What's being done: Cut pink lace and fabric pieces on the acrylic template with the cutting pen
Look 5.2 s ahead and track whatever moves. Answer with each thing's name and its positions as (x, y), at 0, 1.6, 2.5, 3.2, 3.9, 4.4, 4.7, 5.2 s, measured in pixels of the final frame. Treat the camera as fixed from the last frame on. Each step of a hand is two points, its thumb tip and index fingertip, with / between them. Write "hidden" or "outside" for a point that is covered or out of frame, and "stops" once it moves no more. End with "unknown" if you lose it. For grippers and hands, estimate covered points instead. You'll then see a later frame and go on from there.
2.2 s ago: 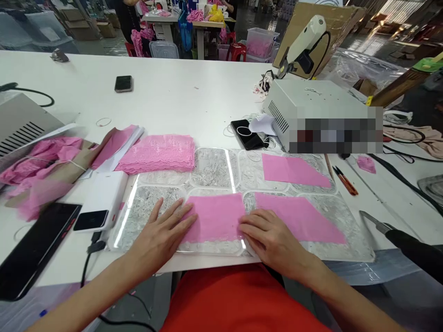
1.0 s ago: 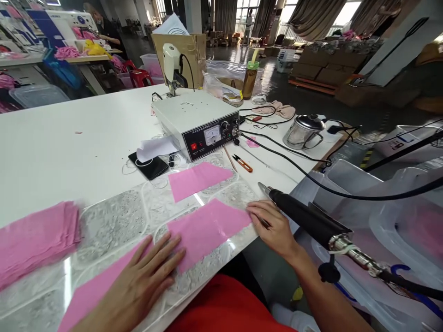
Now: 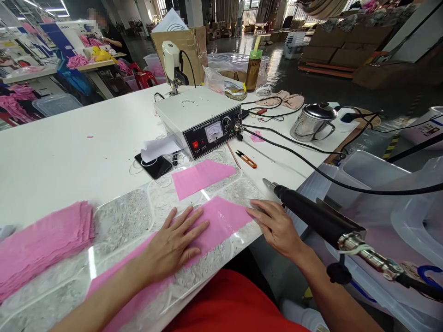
black-handled cutting pen: (321, 220) (317, 218) (381, 218) (358, 214) (347, 225) (278, 251) (240, 284) (217, 293)
left hand: (200, 249)/(210, 222) (226, 232)/(238, 214) (226, 231)/(239, 215) (227, 231)/(239, 215) (217, 234)/(228, 222) (172, 263)/(195, 257) (168, 264)/(195, 258) (172, 266)/(196, 257)
right hand: (259, 216)/(245, 211) (288, 216)/(302, 198) (347, 203)/(350, 191) (314, 207)/(312, 203) (327, 222)/(323, 210) (282, 253)/(277, 238) (233, 289)/(225, 265) (208, 295)/(202, 272)

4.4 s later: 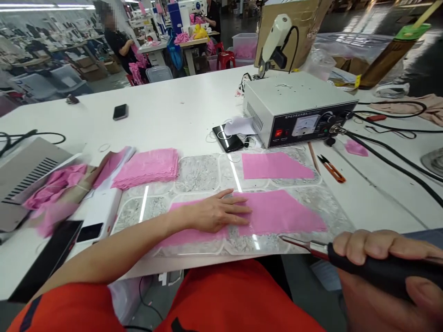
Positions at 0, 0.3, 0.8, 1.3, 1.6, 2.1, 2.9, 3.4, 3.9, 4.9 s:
black-handled cutting pen: (398, 271) (360, 270) (329, 260) (324, 259) (322, 260) (315, 262) (300, 252) (298, 249) (251, 246) (136, 259)
left hand: (230, 219)/(249, 226) (224, 218)/(248, 227) (227, 221)/(249, 227) (227, 221)/(248, 227) (227, 222)/(248, 227) (204, 247)/(219, 236) (203, 251)/(221, 239) (187, 241)/(204, 228) (142, 247)/(167, 236) (147, 240)/(166, 232)
right hand: (412, 276)/(399, 258) (339, 269)/(329, 245) (302, 258)/(297, 238) (295, 255)/(294, 238) (286, 251)/(289, 244) (288, 261)/(284, 245) (270, 252)/(269, 238) (277, 246)/(278, 233) (250, 247)/(250, 229) (132, 261)/(133, 243)

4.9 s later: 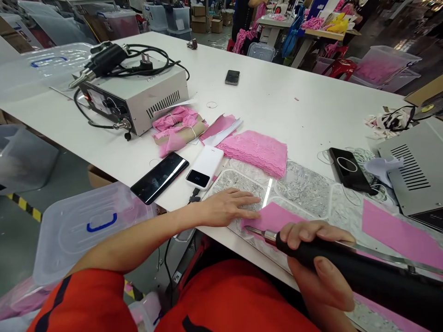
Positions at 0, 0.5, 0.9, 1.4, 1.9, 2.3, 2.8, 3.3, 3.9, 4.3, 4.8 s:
black-handled cutting pen: (367, 275) (357, 266) (356, 264) (435, 261) (422, 237) (414, 231) outside outside outside outside outside
left hand: (237, 211)/(258, 217) (238, 212)/(255, 219) (237, 211)/(255, 219) (244, 209)/(264, 213) (262, 221)/(274, 218) (262, 220)/(274, 218) (261, 217)/(278, 216) stops
right hand: (321, 259)/(326, 240) (315, 253)/(319, 237) (311, 250)/(313, 242) (367, 231)/(379, 224) (349, 208)/(360, 201) (346, 205)/(357, 201) outside outside outside outside outside

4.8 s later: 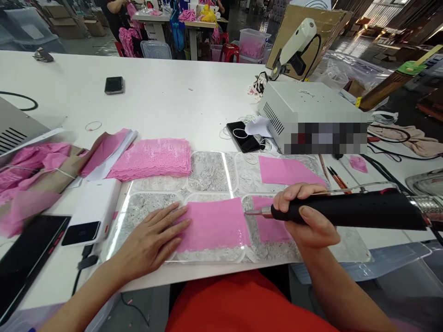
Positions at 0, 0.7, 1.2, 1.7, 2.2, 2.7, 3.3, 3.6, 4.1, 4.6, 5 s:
black-handled cutting pen: (354, 209) (345, 206) (369, 229) (364, 232) (353, 222) (300, 196) (290, 193) (265, 192) (259, 192) (226, 201) (223, 203)
left hand: (176, 237)/(192, 222) (176, 238)/(192, 221) (176, 238)/(192, 222) (176, 239)/(193, 224) (169, 237)/(187, 223) (170, 243)/(188, 227) (171, 247)/(186, 230) (171, 249)/(184, 233) (172, 250)/(185, 233) (157, 275)/(173, 254) (157, 276)/(172, 255)
right hand: (302, 209)/(303, 198) (292, 205)/(294, 197) (316, 228)/(315, 217) (308, 230)/(309, 219) (306, 215)/(308, 206) (258, 192)/(261, 187) (249, 193)/(251, 187) (227, 193)/(230, 187) (224, 194)/(227, 189) (194, 204)/(195, 198) (192, 204)/(193, 200)

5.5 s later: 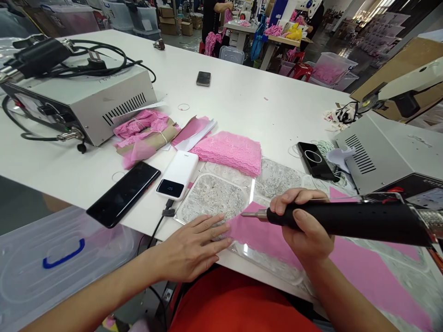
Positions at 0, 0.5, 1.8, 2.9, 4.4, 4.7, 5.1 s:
black-handled cutting pen: (354, 220) (341, 227) outside outside outside outside outside
left hand: (215, 255)/(234, 242) (211, 262)/(229, 248) (233, 252)/(255, 247) (333, 269)/(343, 255) (333, 265)/(342, 251) (335, 273)/(350, 268) (339, 285)/(346, 276)
right hand: (295, 211)/(300, 205) (291, 216)/(295, 210) outside outside outside outside outside

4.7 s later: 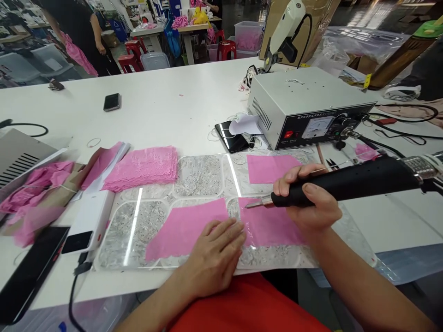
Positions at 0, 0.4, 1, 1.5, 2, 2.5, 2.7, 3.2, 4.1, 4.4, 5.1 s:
black-handled cutting pen: (350, 182) (334, 190) (342, 193) (338, 197) (384, 184) outside outside outside outside outside outside
left hand: (237, 249)/(249, 237) (244, 258)/(253, 244) (243, 262)/(255, 251) (244, 263)/(255, 251) (241, 253)/(254, 242) (240, 226)/(249, 210) (241, 228)/(251, 212) (288, 215)/(294, 209) (289, 218)/(295, 210) stops
right hand: (304, 183)/(305, 177) (288, 194)/(288, 186) (298, 205)/(295, 193) (295, 212)/(289, 199) (325, 193)/(323, 183) (385, 182)/(393, 174) (392, 189)/(399, 179) (409, 191)/(419, 182) (400, 188)/(408, 179) (396, 189)/(406, 180) (385, 186)/(398, 178)

